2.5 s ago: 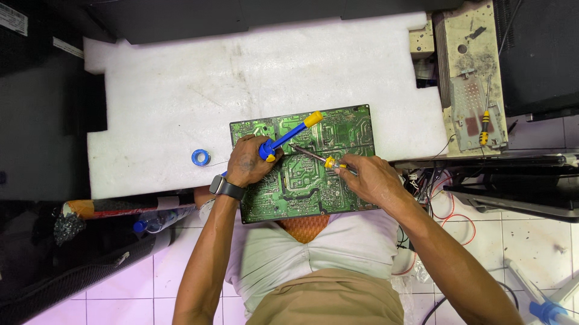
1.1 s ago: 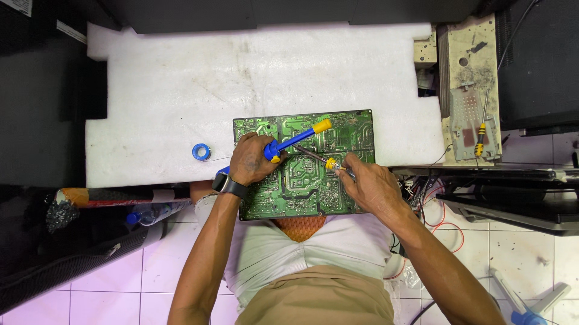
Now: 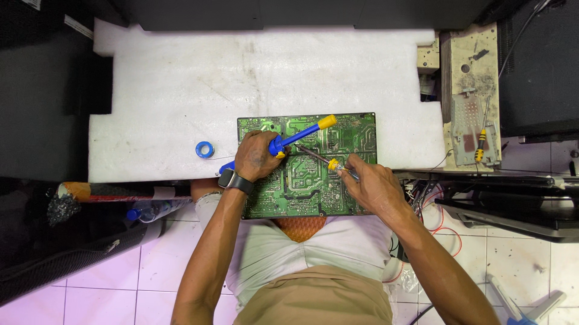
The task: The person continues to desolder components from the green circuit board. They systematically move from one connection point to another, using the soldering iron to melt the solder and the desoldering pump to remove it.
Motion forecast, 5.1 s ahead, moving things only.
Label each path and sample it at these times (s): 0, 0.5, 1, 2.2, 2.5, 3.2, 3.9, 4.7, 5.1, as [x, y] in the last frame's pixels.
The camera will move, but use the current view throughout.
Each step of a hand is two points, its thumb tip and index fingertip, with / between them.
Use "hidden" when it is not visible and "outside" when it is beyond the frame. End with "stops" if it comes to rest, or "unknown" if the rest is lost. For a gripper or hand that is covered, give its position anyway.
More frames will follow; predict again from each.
blue and yellow desoldering pump: [279, 144] [279, 146] [278, 143] [279, 143] [280, 143] [279, 146] [209, 153] [241, 149] [245, 152]
left hand: [284, 154]/[280, 145] [285, 153]/[280, 145] [286, 151]/[279, 144] [287, 151]/[280, 146] [288, 151]/[281, 143] [283, 155]/[280, 144] [231, 136]/[224, 134] [260, 154]/[247, 137] [264, 156]/[250, 140]

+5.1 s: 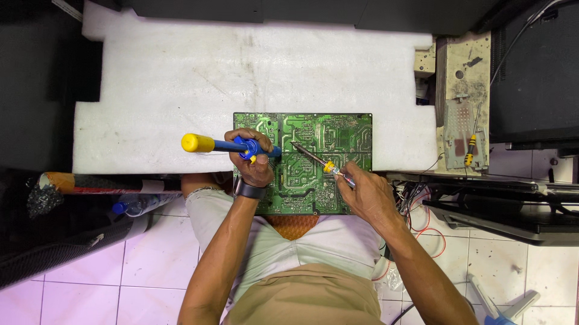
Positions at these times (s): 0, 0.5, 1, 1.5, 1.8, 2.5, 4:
soldering iron with yellow collar: [329, 167] [329, 166] [328, 161] [325, 156] [324, 157] [318, 163] [319, 174]
left hand: [263, 153]/[248, 136] [267, 153]/[252, 135] [268, 152]/[253, 133] [277, 160]/[261, 138] [265, 160]/[253, 140] [263, 157]/[249, 141] [270, 149]/[255, 135]
right hand: [340, 180]/[343, 175] [339, 178]/[343, 177] [341, 178]/[336, 175] [339, 173]/[332, 168] [338, 172]/[332, 170] [327, 180]/[328, 178] [330, 192]/[329, 186]

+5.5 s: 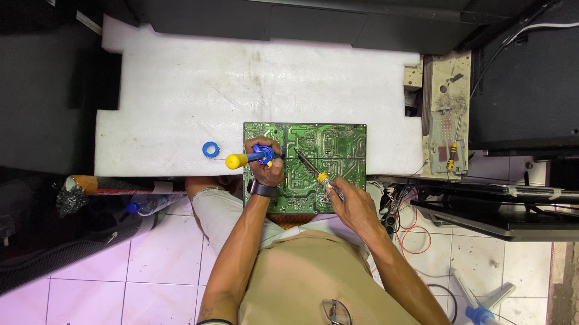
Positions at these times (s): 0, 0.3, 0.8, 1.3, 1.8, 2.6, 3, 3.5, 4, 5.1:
blue and yellow desoldering pump: [260, 155] [261, 156] [259, 156] [259, 156] [259, 156] [253, 149] [260, 139] [274, 143] [277, 142] [281, 144]
left hand: [281, 158]/[268, 145] [283, 158]/[268, 146] [282, 159]/[267, 146] [281, 158]/[267, 146] [280, 157]/[267, 145] [274, 149]/[261, 139] [280, 141]/[268, 140] [284, 154]/[273, 146] [284, 150]/[274, 145] [290, 155]/[280, 149]

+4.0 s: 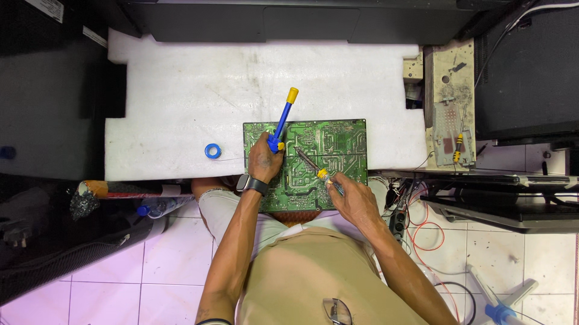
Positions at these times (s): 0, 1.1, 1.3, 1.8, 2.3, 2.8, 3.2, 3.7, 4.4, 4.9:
blue and yellow desoldering pump: [275, 140] [278, 142] [279, 142] [280, 140] [252, 126] [262, 137] [264, 142] stops
left hand: [282, 148]/[272, 144] [287, 152]/[278, 147] [288, 151]/[278, 146] [287, 149]/[278, 145] [269, 123]/[259, 127] [280, 128]/[268, 129] [285, 135]/[272, 134] stops

